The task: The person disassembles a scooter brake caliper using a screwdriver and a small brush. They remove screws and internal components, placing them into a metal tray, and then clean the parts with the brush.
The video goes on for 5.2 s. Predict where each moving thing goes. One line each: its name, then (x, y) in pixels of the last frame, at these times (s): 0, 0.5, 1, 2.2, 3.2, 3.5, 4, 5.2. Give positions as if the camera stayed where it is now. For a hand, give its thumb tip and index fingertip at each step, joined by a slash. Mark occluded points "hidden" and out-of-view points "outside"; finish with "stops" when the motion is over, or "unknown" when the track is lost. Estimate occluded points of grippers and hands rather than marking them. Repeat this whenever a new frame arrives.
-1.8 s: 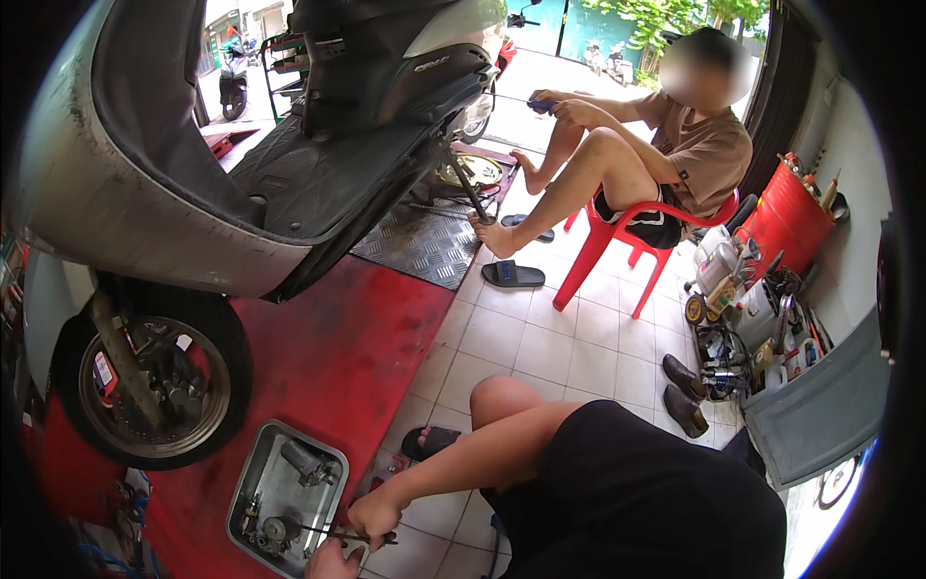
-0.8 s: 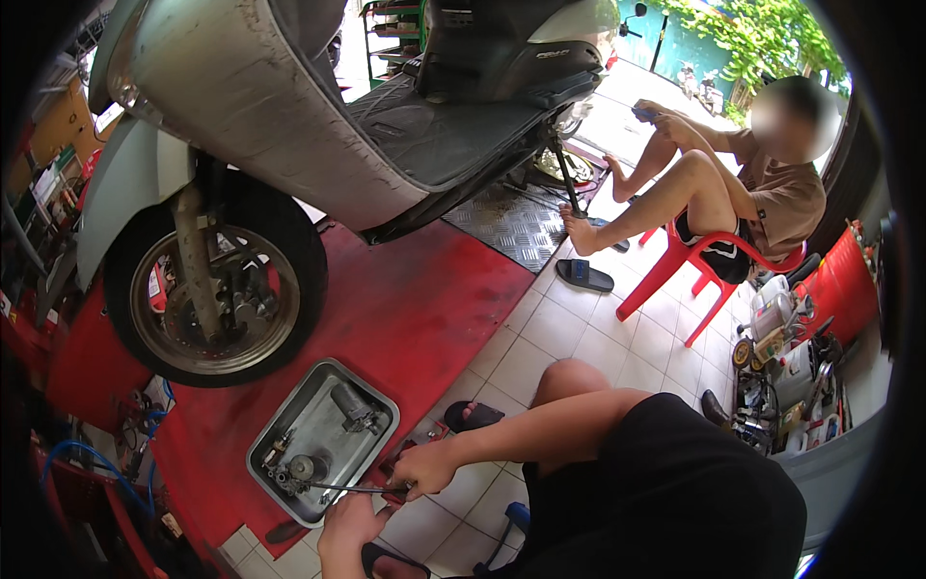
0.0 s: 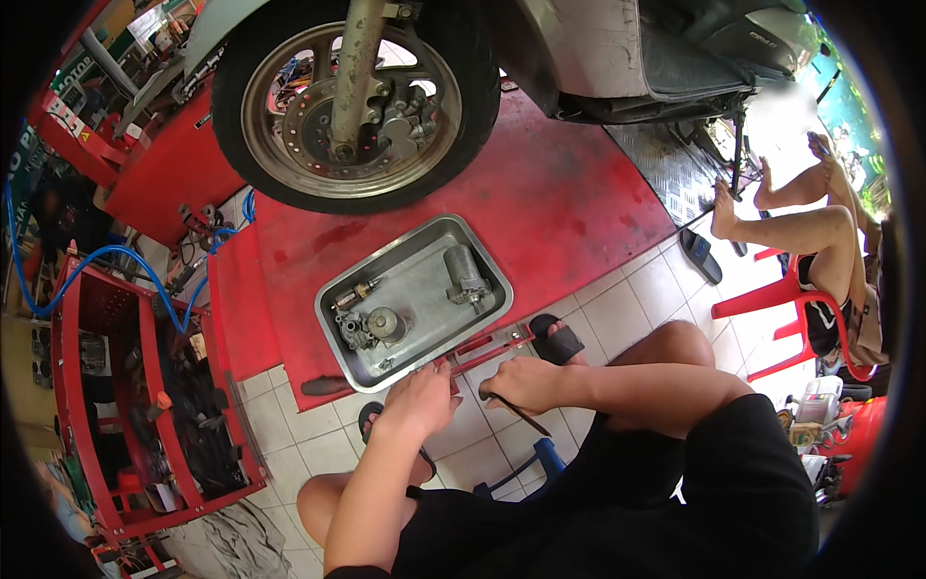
long black screwdriver: (515, 411) (475, 394) (462, 393) (463, 394) (451, 390) (445, 388) (442, 394) (452, 337)
left hand: (456, 402)/(442, 364) (457, 404)/(444, 366) (457, 406)/(444, 367) (458, 408)/(445, 370) (458, 410)/(446, 371) (458, 410)/(445, 371) (458, 411)/(445, 372) (415, 326)/(425, 316)
right hand: (490, 412)/(496, 396) (486, 417)/(496, 409) (488, 414)/(499, 404) (493, 414)/(499, 401) (488, 415)/(499, 405) (487, 416)/(501, 406) (483, 414)/(500, 408) (469, 382)/(485, 394)

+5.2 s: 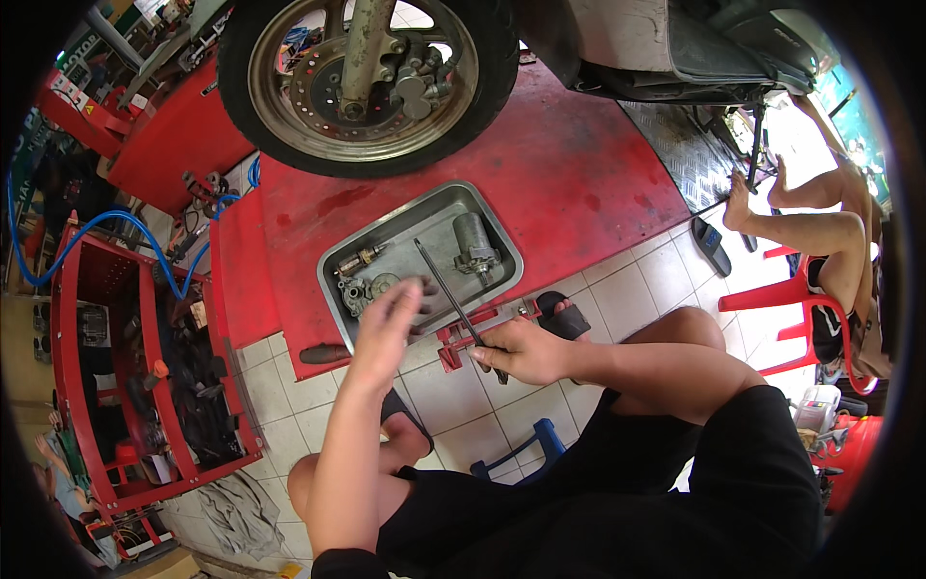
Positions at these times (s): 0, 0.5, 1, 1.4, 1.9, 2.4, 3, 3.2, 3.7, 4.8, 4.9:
long black screwdriver: (457, 307) (456, 319) (465, 343) (456, 353) (461, 330) (461, 354) (463, 343) (464, 345) (459, 298) (433, 324) (433, 324)
left hand: (420, 294)/(430, 285) (347, 275)/(394, 258) (343, 276)/(396, 256) (333, 274)/(396, 253) (330, 275)/(397, 251) (333, 274)/(401, 251) (333, 274)/(401, 250) (332, 274)/(402, 250) (285, 272)/(344, 237) (237, 286)/(276, 244) (235, 283)/(274, 242)
right hand: (473, 356)/(489, 369) (470, 362)/(492, 377) (473, 375)/(492, 370) (474, 380)/(484, 373) (472, 349)/(470, 371) (478, 382)/(473, 383) (476, 374)/(471, 376) (476, 372)/(471, 375) (462, 329)/(460, 333) (540, 312)/(553, 289) (642, 283)/(646, 259)

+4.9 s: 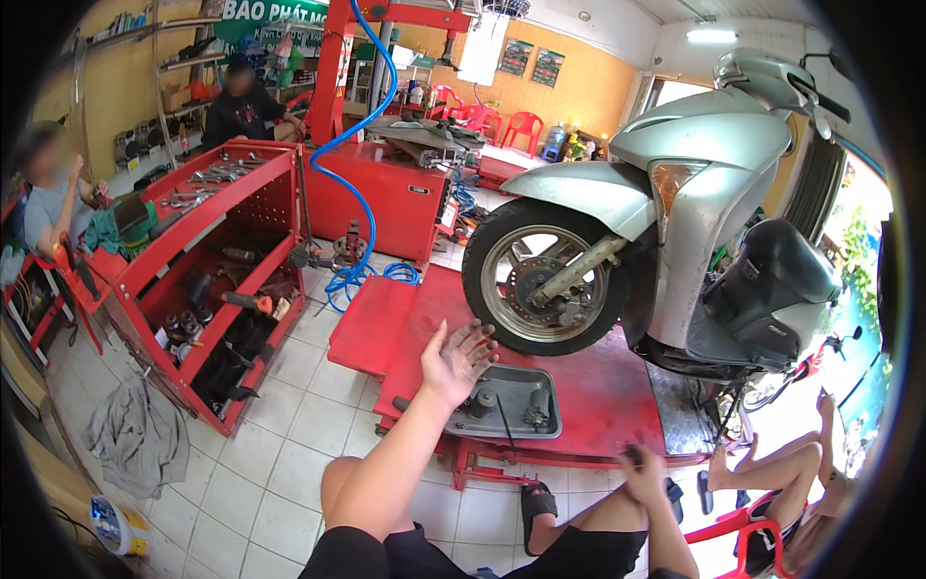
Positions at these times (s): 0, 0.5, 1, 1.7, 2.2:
left hand: (443, 320)/(479, 322) (472, 332)/(502, 336) (465, 338)/(491, 341) (440, 356)/(460, 357) (389, 385)/(401, 387)
right hand: (627, 461)/(633, 451) (691, 564)/(694, 560) (696, 575)/(699, 571) outside outside

